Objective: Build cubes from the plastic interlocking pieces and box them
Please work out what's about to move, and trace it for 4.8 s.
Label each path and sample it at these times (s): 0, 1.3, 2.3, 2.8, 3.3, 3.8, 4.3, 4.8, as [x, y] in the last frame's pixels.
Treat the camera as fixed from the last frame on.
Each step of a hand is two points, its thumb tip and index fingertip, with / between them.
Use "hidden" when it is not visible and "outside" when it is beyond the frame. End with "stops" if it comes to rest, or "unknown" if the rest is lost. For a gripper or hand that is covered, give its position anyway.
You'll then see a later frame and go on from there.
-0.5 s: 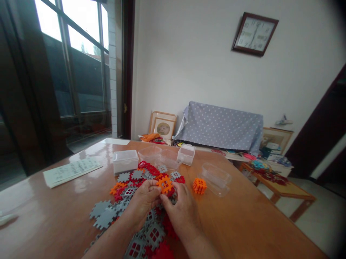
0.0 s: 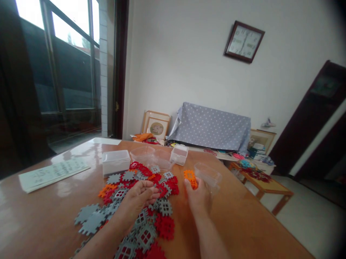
grey interlocking window tile: hidden hidden hidden hidden hidden [147, 192] [153, 186] [159, 187]
left hand: [156, 187]/[153, 186] [156, 187]/[154, 190] [105, 173]/[105, 175] [118, 181]/[119, 181] [129, 188]/[131, 180] [141, 190]/[144, 188] [149, 186]/[148, 186] [154, 193]/[157, 182]
right hand: [188, 181]/[195, 179] [200, 186]/[199, 184] [167, 191]/[168, 185] [151, 210]/[155, 193] [157, 199]/[155, 194] [155, 199]/[152, 192] [165, 188]/[162, 183] [164, 190]/[164, 184]

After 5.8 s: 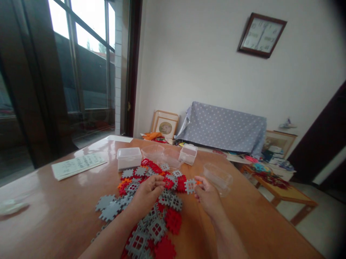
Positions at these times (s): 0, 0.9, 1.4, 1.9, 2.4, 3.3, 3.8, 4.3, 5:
grey interlocking window tile: [191, 186] [189, 201] [189, 202] [185, 201] stops
left hand: [164, 187]/[164, 180] [162, 185]/[163, 186] [161, 186]/[162, 187] [160, 188]/[163, 187] [155, 183]/[157, 181] unknown
right hand: [195, 185]/[194, 179] [193, 200]/[193, 199] [192, 197]/[192, 196] [192, 194]/[190, 190] [184, 193]/[182, 185] [170, 194]/[171, 182] [167, 194]/[167, 185] [169, 194]/[165, 186] [165, 196]/[163, 183]

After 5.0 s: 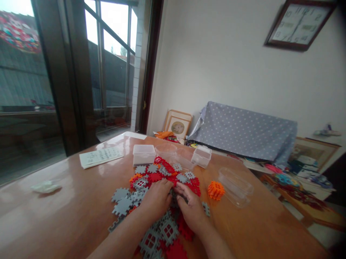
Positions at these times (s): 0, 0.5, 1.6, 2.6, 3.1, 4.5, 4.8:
grey interlocking window tile: hidden [175, 192] [187, 181] [189, 193] [208, 193] [209, 206] [209, 206]
left hand: [169, 196]/[174, 191] [167, 196]/[168, 191] [178, 182]/[178, 181] [181, 187]/[182, 182] [183, 189]/[182, 184] [185, 215]/[187, 207] [183, 211]/[181, 204]
right hand: [179, 197]/[177, 183] [175, 197]/[174, 191] [185, 190]/[181, 192] [188, 203]/[190, 180] [202, 201]/[202, 187] [206, 216]/[207, 209] [206, 217]/[206, 208]

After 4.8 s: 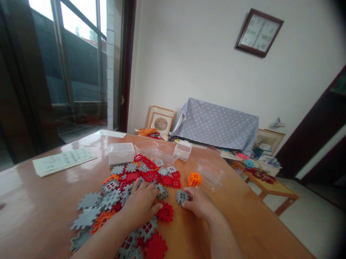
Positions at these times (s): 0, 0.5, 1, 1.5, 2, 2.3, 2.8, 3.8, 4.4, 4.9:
grey interlocking window tile: hidden hidden hidden [161, 192] [159, 190] [158, 188] [164, 186] [167, 187] [182, 191] [181, 193]
left hand: [161, 205]/[160, 199] [161, 205]/[161, 197] [155, 192]/[158, 189] [155, 199]/[161, 192] [152, 197]/[160, 190] [152, 198]/[160, 185] [159, 183]/[160, 187] stops
right hand: [184, 206]/[184, 198] [184, 206]/[185, 197] [181, 200]/[183, 188] [166, 197]/[166, 196] [162, 193]/[163, 196] [162, 188]/[161, 192] [173, 182]/[172, 188] [170, 198]/[171, 180] [183, 199]/[184, 186] unknown

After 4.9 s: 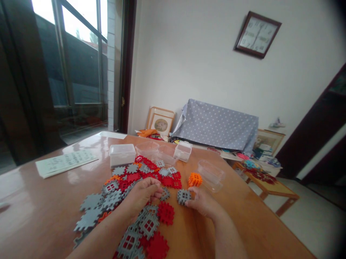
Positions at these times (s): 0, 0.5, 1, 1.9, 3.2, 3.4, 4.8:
left hand: [163, 185]/[160, 187] [163, 184]/[160, 187] [156, 179]/[155, 181] [148, 174]/[148, 177] [148, 176]/[146, 172] [147, 179]/[141, 168] [151, 173]/[153, 170]

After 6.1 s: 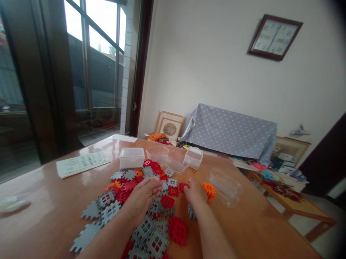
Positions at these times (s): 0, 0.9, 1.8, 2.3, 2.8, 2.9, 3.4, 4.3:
red interlocking tile: hidden hidden hidden hidden [144, 184] [150, 188] [157, 192] [162, 187]
left hand: [159, 179]/[160, 181] [142, 172]/[142, 172] [135, 173]/[136, 173] [138, 191]/[140, 182] [144, 179]/[143, 173] [148, 180]/[147, 174] [155, 186]/[154, 177] [158, 186]/[157, 182]
right hand: [187, 187]/[188, 185] [175, 194]/[173, 193] [165, 202]/[162, 202] [164, 202]/[162, 203] [165, 196]/[162, 192] [164, 196]/[164, 185] [159, 203]/[163, 183] [162, 198]/[168, 183]

